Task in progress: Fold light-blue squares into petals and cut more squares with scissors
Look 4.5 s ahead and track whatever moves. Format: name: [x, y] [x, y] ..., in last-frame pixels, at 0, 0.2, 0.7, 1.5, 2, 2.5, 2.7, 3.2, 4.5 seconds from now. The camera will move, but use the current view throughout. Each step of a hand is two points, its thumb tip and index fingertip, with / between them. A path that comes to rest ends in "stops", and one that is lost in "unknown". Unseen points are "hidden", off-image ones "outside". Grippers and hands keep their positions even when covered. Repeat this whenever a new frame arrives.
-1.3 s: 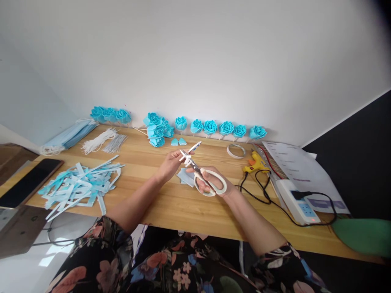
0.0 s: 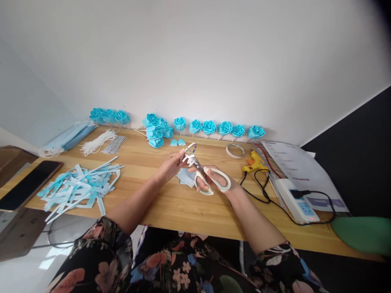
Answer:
white-handled scissors: [203, 173] [204, 173] [206, 172] [202, 177] [303, 183] [309, 207] [291, 203] [219, 188] [216, 179]
thin white tape roll: [189, 151] [190, 151] [191, 151] [192, 152] [212, 151] [234, 149] stops
left hand: [184, 148]/[184, 160] [186, 152]/[183, 164] [186, 155]/[183, 166] [188, 157]/[192, 161] [219, 159]/[215, 163] [242, 153]/[242, 152] [242, 158]/[240, 158] [216, 202]/[204, 215] unknown
right hand: [208, 170]/[190, 172] [210, 168]/[191, 173] [209, 164]/[192, 172] [203, 173]/[189, 177] [297, 179]/[282, 166] [336, 212]/[299, 193] [300, 205]/[277, 189] [225, 188]/[217, 180] [225, 176]/[219, 173]

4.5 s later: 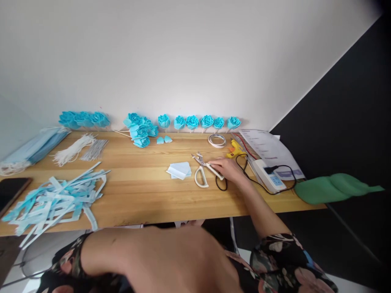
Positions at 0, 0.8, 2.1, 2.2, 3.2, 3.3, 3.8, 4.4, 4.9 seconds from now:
light-blue fabric square: [179, 169] [179, 169] [183, 161] [183, 159] [176, 151] [177, 152] [180, 155] [181, 153] [185, 153]
right hand: [212, 165]/[207, 163] [204, 162]/[197, 159] [188, 156]/[188, 159] [189, 153]/[189, 156] [192, 154]/[188, 148] [189, 156]/[186, 151] [189, 156]/[188, 158] [189, 156]/[189, 148] [186, 160]/[184, 146]

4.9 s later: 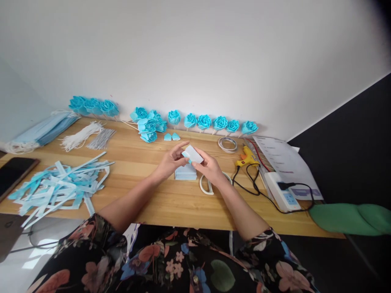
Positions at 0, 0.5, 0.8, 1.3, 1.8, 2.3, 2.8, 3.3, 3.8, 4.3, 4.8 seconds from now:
left hand: [191, 159]/[191, 142] [191, 157]/[188, 166] [190, 157]/[187, 165] [188, 155]/[188, 160] [190, 156]/[189, 160] [190, 156]/[190, 156] [192, 158]/[192, 158] [193, 159]/[194, 157] [193, 160]/[191, 147] [191, 159]/[190, 143] [192, 157]/[189, 165]
right hand: [192, 163]/[192, 147] [193, 161]/[192, 148] [198, 157]/[196, 146] [194, 165]/[187, 155] [193, 161]/[191, 162] [192, 164]/[191, 154] [192, 163]/[189, 164] [194, 159]/[194, 160] [195, 157]/[197, 144] [192, 163]/[190, 155] [194, 159]/[194, 156]

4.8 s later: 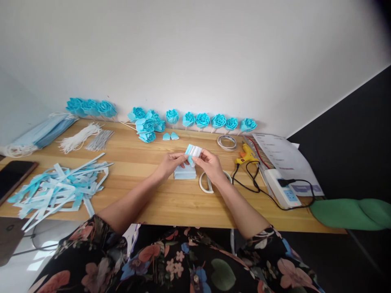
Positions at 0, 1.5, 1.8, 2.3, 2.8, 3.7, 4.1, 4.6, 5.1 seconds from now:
light-blue fabric square: [193, 153] [190, 162] [190, 162] [191, 162] [195, 157] [195, 159] [190, 153] stops
right hand: [193, 158]/[193, 155] [196, 158]/[190, 151] [193, 161]/[189, 150] [191, 162]/[189, 150] [195, 157]/[194, 145] [200, 152]/[195, 147] [194, 158]/[192, 147] [195, 156]/[192, 148] [193, 159]/[191, 147]

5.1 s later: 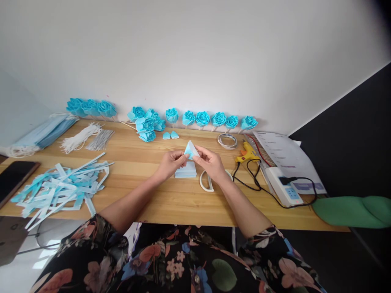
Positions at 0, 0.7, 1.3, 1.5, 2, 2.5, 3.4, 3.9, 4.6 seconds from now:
light-blue fabric square: [191, 151] [192, 153] [192, 153] [191, 154] [192, 156] [188, 152] [189, 152] [190, 156] [190, 161]
right hand: [193, 158]/[191, 146] [194, 156]/[195, 161] [192, 157]/[196, 163] [195, 155]/[196, 160] [193, 158]/[190, 150] [196, 158]/[190, 153] [193, 157]/[193, 150] [193, 158]/[189, 153] [196, 158]/[187, 158]

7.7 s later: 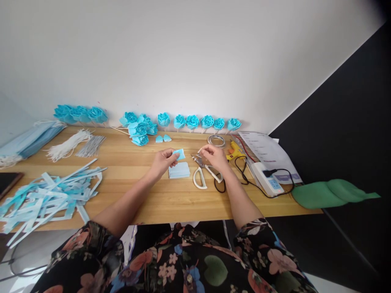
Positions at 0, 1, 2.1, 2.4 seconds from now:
light-blue fabric square: [179, 154] [182, 161] [180, 157] [185, 163]
left hand: [182, 154]/[177, 159] [187, 160]/[181, 165] [182, 154]/[179, 161] [186, 159]/[180, 165]
right hand: [202, 152]/[200, 153] [190, 160]/[183, 158] [190, 158]/[183, 156] [190, 158]/[186, 147]

